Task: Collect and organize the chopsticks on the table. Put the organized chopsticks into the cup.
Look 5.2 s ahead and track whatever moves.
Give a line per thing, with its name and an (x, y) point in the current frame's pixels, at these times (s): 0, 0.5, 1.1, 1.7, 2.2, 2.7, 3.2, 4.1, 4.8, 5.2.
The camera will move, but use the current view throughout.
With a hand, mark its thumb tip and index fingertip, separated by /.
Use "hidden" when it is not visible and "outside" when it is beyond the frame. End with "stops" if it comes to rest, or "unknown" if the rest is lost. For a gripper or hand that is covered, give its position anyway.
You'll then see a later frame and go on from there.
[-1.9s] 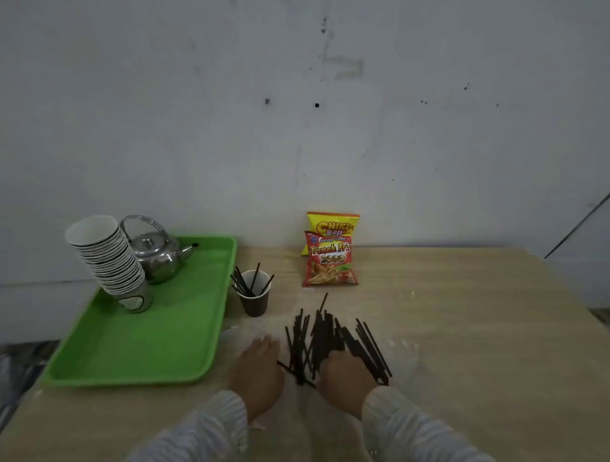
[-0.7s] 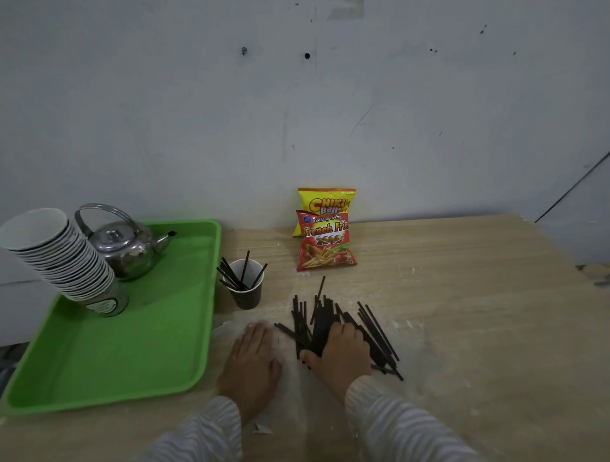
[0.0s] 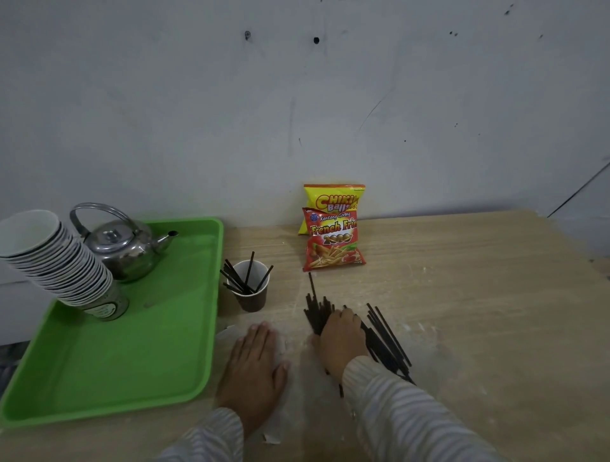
large bunch of black chopsticks: (325, 324) (317, 320) (342, 310) (367, 290) (362, 298) (345, 304) (328, 335) (313, 284) (283, 251) (255, 271)
left hand: (283, 367)/(271, 342) (283, 367)/(271, 341) (283, 368)/(272, 342) (315, 329)/(315, 319) (315, 320)/(351, 323) (313, 306)/(343, 305) (320, 251)/(326, 229) (228, 280)/(222, 256) (239, 285)/(245, 258) (238, 287)/(240, 257)
right hand: (320, 327)/(338, 311) (320, 325)/(321, 327) (331, 303)/(334, 305) (358, 264)/(359, 266) (343, 269)/(350, 274) (320, 299)/(320, 307) (304, 324)/(321, 351) (294, 263)/(290, 278) (268, 225)/(270, 237) (246, 241)/(249, 251)

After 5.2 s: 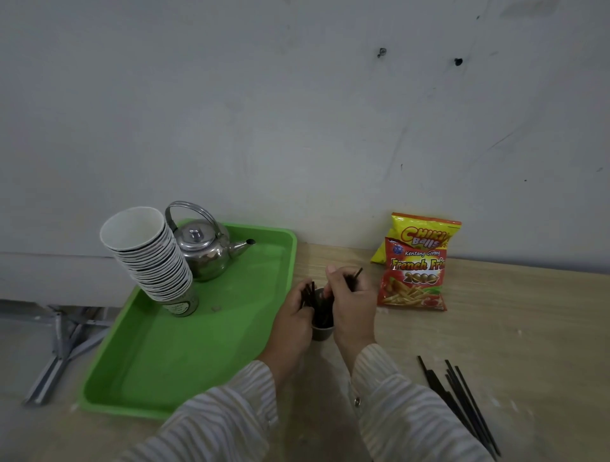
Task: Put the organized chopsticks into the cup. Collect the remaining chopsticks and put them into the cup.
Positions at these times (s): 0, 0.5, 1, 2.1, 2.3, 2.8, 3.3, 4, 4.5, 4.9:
large bunch of black chopsticks: (332, 301) (326, 309) (322, 310) hidden hidden hidden hidden hidden hidden hidden
small bunch of black chopsticks: (460, 404) (460, 404) (460, 404) (444, 394) (444, 399) (435, 393) (421, 380) (435, 375) (461, 366) (405, 353)
left hand: (310, 314)/(315, 280) (315, 306)/(318, 280) (309, 299)/(308, 273) (402, 410)/(395, 367) (406, 416)/(387, 370) (401, 419)/(382, 385) (395, 424)/(381, 394) (394, 426)/(380, 397) (415, 374)/(410, 364) (383, 352)/(408, 352)
right hand: (329, 267)/(331, 279) (347, 272)/(322, 280) (331, 285)/(320, 269) (462, 406)/(450, 400) (475, 438)/(475, 429) (447, 406)/(469, 394) (452, 396)/(442, 388) (446, 385)/(444, 383) (485, 335)/(469, 350) (415, 332)/(407, 367)

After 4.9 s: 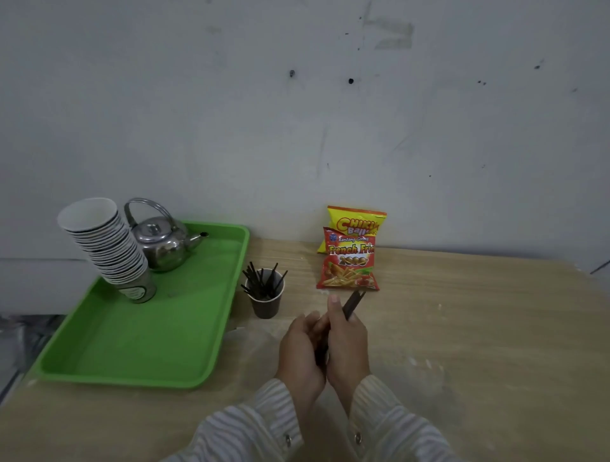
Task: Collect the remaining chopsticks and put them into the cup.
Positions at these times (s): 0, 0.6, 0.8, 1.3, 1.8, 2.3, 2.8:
small bunch of black chopsticks: (337, 324) (291, 266) (280, 266) (256, 273) hidden hidden hidden
dark paper cup: (265, 298) (265, 298) (265, 298) (265, 298) (265, 298) (264, 295) (262, 267)
left hand: (309, 316)/(330, 315) (232, 288)/(238, 275) (241, 281)/(250, 268) (243, 282)/(252, 268) (241, 281)/(250, 269) (245, 274)/(252, 273) (246, 249)/(253, 249)
right hand: (331, 295)/(323, 322) (299, 242)/(290, 264) (281, 250)/(281, 271) (273, 258)/(272, 267) (299, 259)/(290, 263) (282, 283)/(273, 280) (279, 255)/(268, 252)

